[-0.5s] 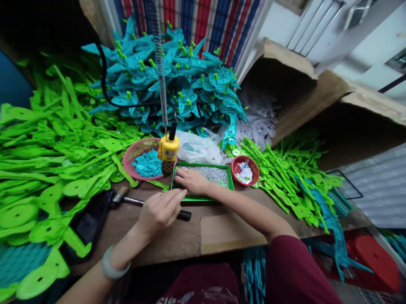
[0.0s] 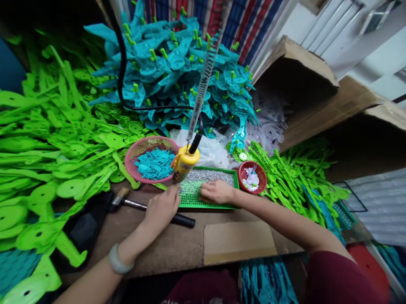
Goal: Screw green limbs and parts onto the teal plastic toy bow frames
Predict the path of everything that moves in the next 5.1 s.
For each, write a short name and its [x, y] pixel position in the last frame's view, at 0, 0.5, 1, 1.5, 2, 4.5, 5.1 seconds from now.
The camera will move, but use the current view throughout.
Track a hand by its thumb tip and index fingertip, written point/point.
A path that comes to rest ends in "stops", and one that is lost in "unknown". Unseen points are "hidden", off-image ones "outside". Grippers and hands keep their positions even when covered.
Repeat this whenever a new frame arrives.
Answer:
yellow electric screwdriver: [185, 161] [185, 161] [185, 161] [185, 161] [185, 161] [182, 151] [176, 163]
left hand: [175, 192]/[178, 187] [174, 192]/[177, 188] [174, 191]/[176, 186] [171, 189]/[174, 185] [159, 185]/[162, 179] [172, 175]/[186, 177] [182, 177]/[193, 170]
right hand: [198, 196]/[202, 193] [191, 193]/[194, 189] [193, 191]/[199, 187] [189, 197]/[192, 190] [177, 199]/[181, 191] [175, 144]/[182, 141] [194, 164]/[193, 163]

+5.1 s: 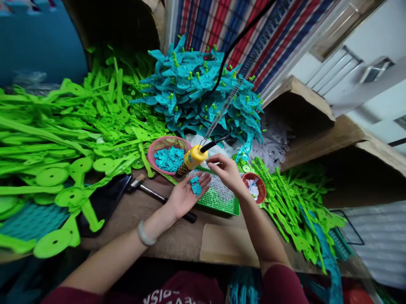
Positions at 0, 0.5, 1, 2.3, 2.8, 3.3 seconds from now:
left hand: [193, 175]/[203, 171] [194, 178]/[203, 175] [193, 175]/[202, 174] outside/[219, 292] unknown

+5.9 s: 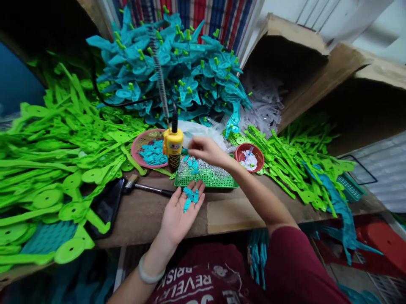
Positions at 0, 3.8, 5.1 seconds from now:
teal bow frame half shell: hidden [288, 288] [216, 211]
handful of small teal plastic pieces: [191, 197] [204, 165] [204, 165]
left hand: [182, 187]/[193, 179] [215, 279]/[214, 271] [194, 217]/[197, 214]
right hand: [185, 151]/[187, 154] outside [232, 195]/[231, 192]

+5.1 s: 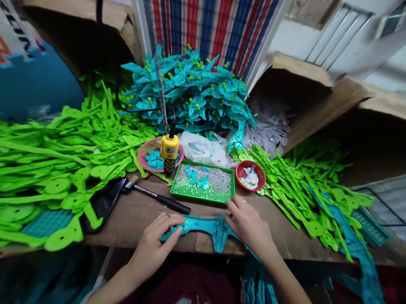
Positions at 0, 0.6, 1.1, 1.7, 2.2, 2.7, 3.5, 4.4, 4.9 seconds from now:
teal bow frame half shell: [206, 226] [187, 213] [192, 212] [204, 219] [225, 229] stops
green plastic limb with round end: hidden hidden hidden [77, 167] [164, 205] [166, 224] [174, 221] [168, 222] [121, 216]
black-handled hammer: [157, 197] [157, 197] [157, 197] [157, 197] [157, 197] [157, 197] [157, 197] [157, 197] [152, 188]
left hand: [181, 228]/[186, 225] [211, 235]/[206, 235] [94, 150]/[103, 151] [30, 155]/[52, 154] [178, 217]/[177, 196] [175, 232]/[177, 221] [171, 238]/[175, 218] [165, 228]/[174, 223] [121, 226]/[128, 220]
right hand: [227, 212]/[226, 209] [197, 208]/[194, 204] unknown

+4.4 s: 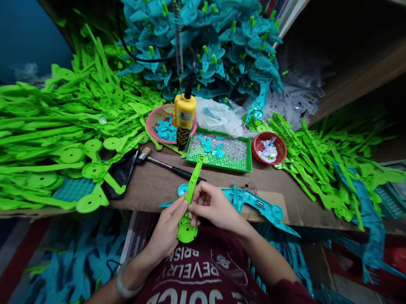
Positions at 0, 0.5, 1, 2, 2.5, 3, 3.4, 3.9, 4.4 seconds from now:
green plastic limb with round end: [191, 194] [144, 187] [167, 176] [211, 173] [206, 173] [208, 176] [209, 177] [210, 180] [208, 185]
black-handled hammer: [170, 167] [167, 161] [176, 153] stops
left hand: [189, 200]/[195, 195] [146, 196]/[151, 191] [164, 189]/[169, 183] [208, 181]/[212, 171] [202, 184]/[206, 174] [204, 187]/[208, 176] [206, 188]/[210, 175] [206, 190]/[211, 180] [206, 194]/[213, 184]
right hand: [187, 203]/[196, 199] [181, 166]/[181, 167] [184, 185]/[179, 183] [212, 171]/[216, 175] [211, 180]/[212, 177] [215, 179]/[213, 181] [213, 182]/[210, 181] [213, 186]/[210, 180] [210, 183]/[212, 174]

